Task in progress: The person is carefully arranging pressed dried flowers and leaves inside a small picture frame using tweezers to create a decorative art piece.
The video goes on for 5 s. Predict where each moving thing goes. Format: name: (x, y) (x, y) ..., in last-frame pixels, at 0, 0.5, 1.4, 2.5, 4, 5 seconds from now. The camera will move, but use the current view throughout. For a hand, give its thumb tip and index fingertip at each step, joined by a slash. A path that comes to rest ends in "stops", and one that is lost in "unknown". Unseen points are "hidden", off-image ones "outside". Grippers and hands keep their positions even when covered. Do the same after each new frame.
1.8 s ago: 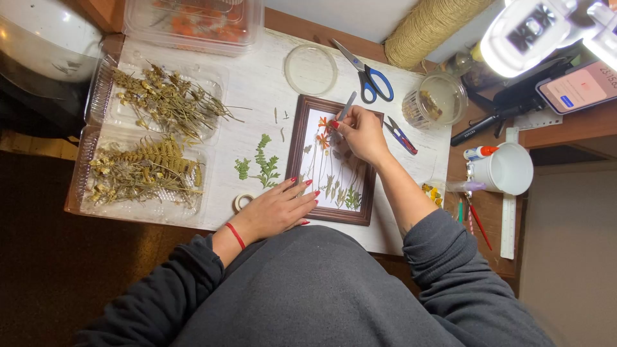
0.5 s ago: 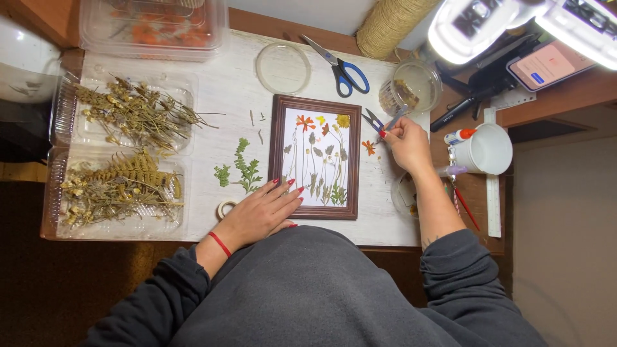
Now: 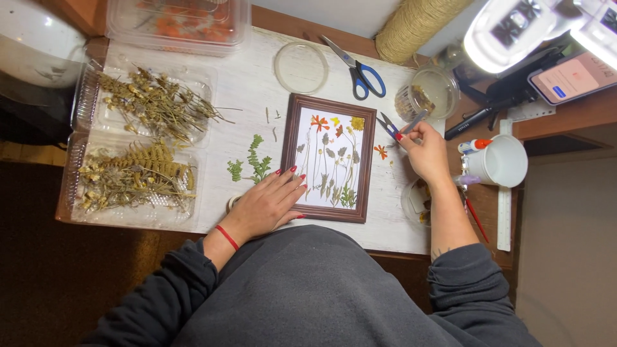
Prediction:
metal tweezers: (408, 129) (379, 109) (325, 116) (327, 118) (326, 140) hidden
thin dried stem with a pale bud: (308, 154) (308, 154) (308, 154) (308, 154) (290, 167) (253, 144)
left hand: (302, 216)/(303, 185) (302, 215)/(300, 179) (301, 216)/(298, 181) (299, 213)/(299, 177) (280, 172)/(284, 165) (273, 162)/(279, 156)
right hand: (402, 139)/(404, 135) (370, 120)/(371, 114) (319, 122)/(322, 124) (319, 129)/(323, 129) (316, 148)/(320, 148) (397, 134)/(403, 130)

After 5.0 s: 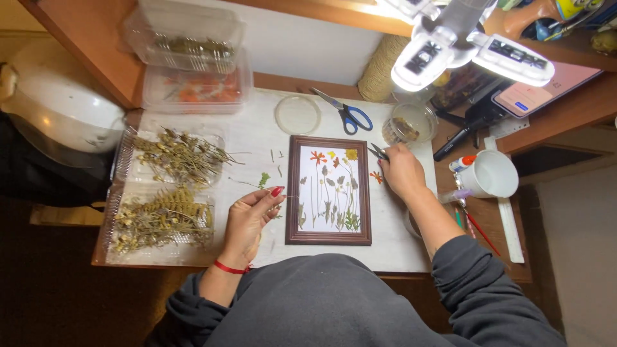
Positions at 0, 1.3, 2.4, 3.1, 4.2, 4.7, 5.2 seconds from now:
red and blue thread snips: (382, 154) (293, 200) (278, 192) (269, 194) (380, 145) stops
thin dried stem with a pale bud: (256, 186) (241, 192) (236, 200) (235, 201) (270, 190) (284, 191) (284, 192)
left hand: (275, 197)/(279, 192) (256, 188)/(260, 183) (255, 194)/(257, 188) (254, 195)/(255, 190) (287, 210)/(290, 204) (300, 217)/(300, 211) (297, 216)/(297, 210)
right hand: (381, 161)/(385, 157) (285, 209)/(286, 203) (282, 195)/(286, 205) (275, 195)/(280, 202) (373, 153)/(386, 146) (373, 156)/(387, 152) (376, 147)/(386, 140)

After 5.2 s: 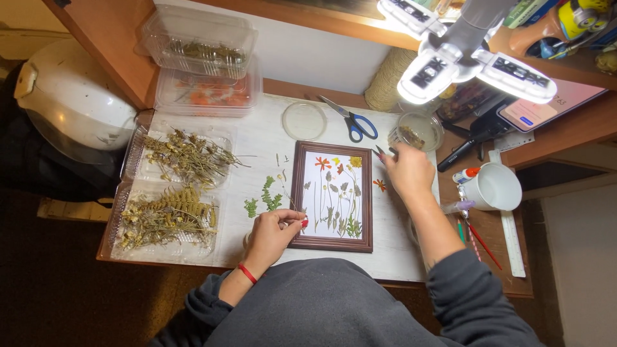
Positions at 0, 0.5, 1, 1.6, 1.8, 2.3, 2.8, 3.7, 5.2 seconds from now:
metal tweezers: hidden (349, 192) (337, 183) (334, 177) (332, 177) (333, 177) (333, 164) (325, 170) (326, 172)
thin dried stem with a pale bud: (290, 199) (298, 196) (304, 188) (304, 184) (306, 184) (307, 185) (308, 182) (309, 187) (311, 188)
left hand: (303, 223)/(303, 217) (304, 221)/(305, 218) (305, 216)/(306, 213) (303, 212)/(306, 209) (304, 212)/(307, 210) (304, 213)/(307, 211) (300, 209)/(302, 204) (299, 212)/(299, 209) (305, 218)/(306, 207)
right hand: (383, 157)/(393, 150) (359, 171)/(347, 187) (343, 177)/(335, 171) (332, 182)/(332, 171) (328, 184)/(328, 172) (328, 183)/(330, 173) (330, 170)/(336, 164) (326, 175)/(328, 168) (325, 176)/(329, 170)

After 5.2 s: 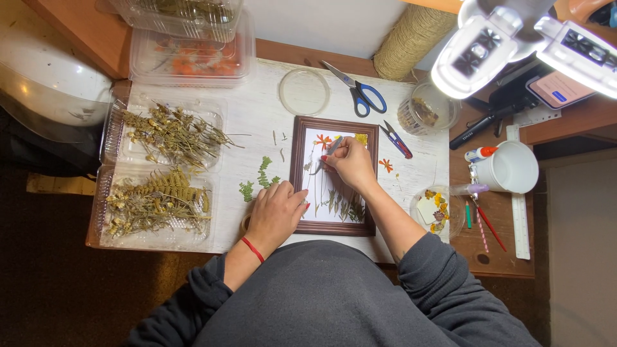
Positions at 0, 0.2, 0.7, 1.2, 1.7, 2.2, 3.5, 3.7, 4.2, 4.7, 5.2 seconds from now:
metal tweezers: (329, 153) (329, 153) (326, 152) (324, 149) (341, 136) (339, 123) (358, 132) (383, 151) (411, 188) (425, 154) (396, 204)
small white tape roll: (246, 223) (246, 223) (246, 223) (246, 223) (246, 223) (246, 223) (246, 223) hidden hidden hidden (276, 246)
left hand: (305, 206)/(306, 194) (305, 206)/(306, 194) (308, 210)/(307, 189) (314, 221)/(305, 188) (315, 222)/(307, 190) (314, 222)/(306, 191) (313, 222)/(305, 191) (300, 212)/(291, 185) (269, 233)/(269, 215) (263, 232)/(265, 216) (277, 257)/(278, 236)
right hand: (328, 158)/(332, 151) (327, 158)/(332, 150) (325, 155)/(329, 148) (320, 153)/(326, 147) (342, 141)/(337, 140) (334, 127)/(342, 130) (357, 132)/(360, 130) (387, 149)/(386, 146) (416, 188)/(414, 183) (427, 154)/(429, 151) (397, 213)/(402, 212)

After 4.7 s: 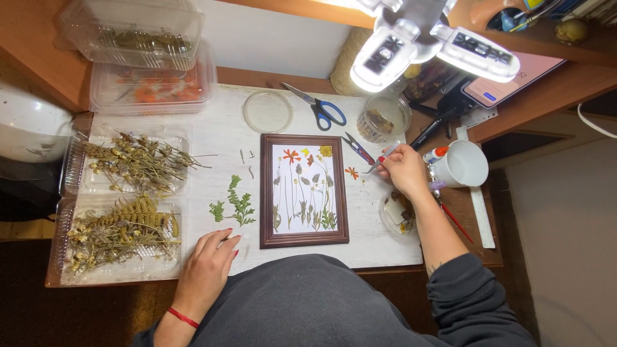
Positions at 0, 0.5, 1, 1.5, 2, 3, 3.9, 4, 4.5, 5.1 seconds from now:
metal tweezers: (382, 159) (362, 208) (356, 225) (370, 242) stops
red and blue thread snips: (359, 149) (359, 149) (359, 149) (359, 149) (359, 149) (359, 149) (359, 149) (357, 148) (350, 143) (348, 198)
small white tape roll: hidden (251, 267) (248, 269) (276, 282) (282, 292) (287, 283) (287, 274) (283, 271) (282, 268) (284, 265)
left hand: (236, 254)/(236, 238) (251, 276)/(251, 256) (251, 282)/(248, 257) (278, 299)/(278, 262) (281, 307)/(284, 274) (291, 297)/(296, 269) (293, 288)/(294, 258) (290, 287)/(288, 259) (289, 282)/(285, 257) (289, 280)/(286, 254)
right hand: (384, 159)/(386, 156) (364, 217)/(369, 215) (364, 235)/(366, 232) (316, 270)/(311, 259) (303, 300)/(297, 290) (301, 283)/(309, 274) (316, 191)/(313, 186) (349, 150)/(347, 146) (362, 152)/(362, 153) (354, 194)/(346, 202)

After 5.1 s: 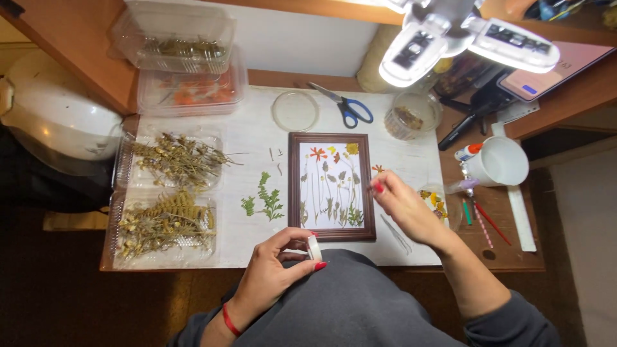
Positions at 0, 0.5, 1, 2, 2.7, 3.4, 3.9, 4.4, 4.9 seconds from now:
red and blue thread snips: (374, 187) (332, 237) (331, 239) (326, 244) (325, 246) (323, 243) (370, 177) (389, 153) (383, 152)
small white tape roll: (313, 249) (316, 251) (318, 254) (319, 255) (319, 256) (319, 256) (264, 233) (263, 239) hidden
left hand: (318, 262)/(315, 239) (322, 267)/(320, 239) (324, 271)/(322, 243) (322, 271)/(322, 244) (322, 271)/(322, 244) (322, 271)/(322, 243) (272, 244)/(265, 212) (264, 250)/(261, 220) (290, 247)/(296, 226)
right hand: (381, 182)/(372, 192) (341, 239)/(347, 233) (340, 241)/(346, 234) (332, 246)/(336, 239) (332, 248)/(335, 239) (330, 246)/(334, 237) (366, 186)/(370, 175) (400, 158)/(396, 146) (385, 162)/(385, 157)

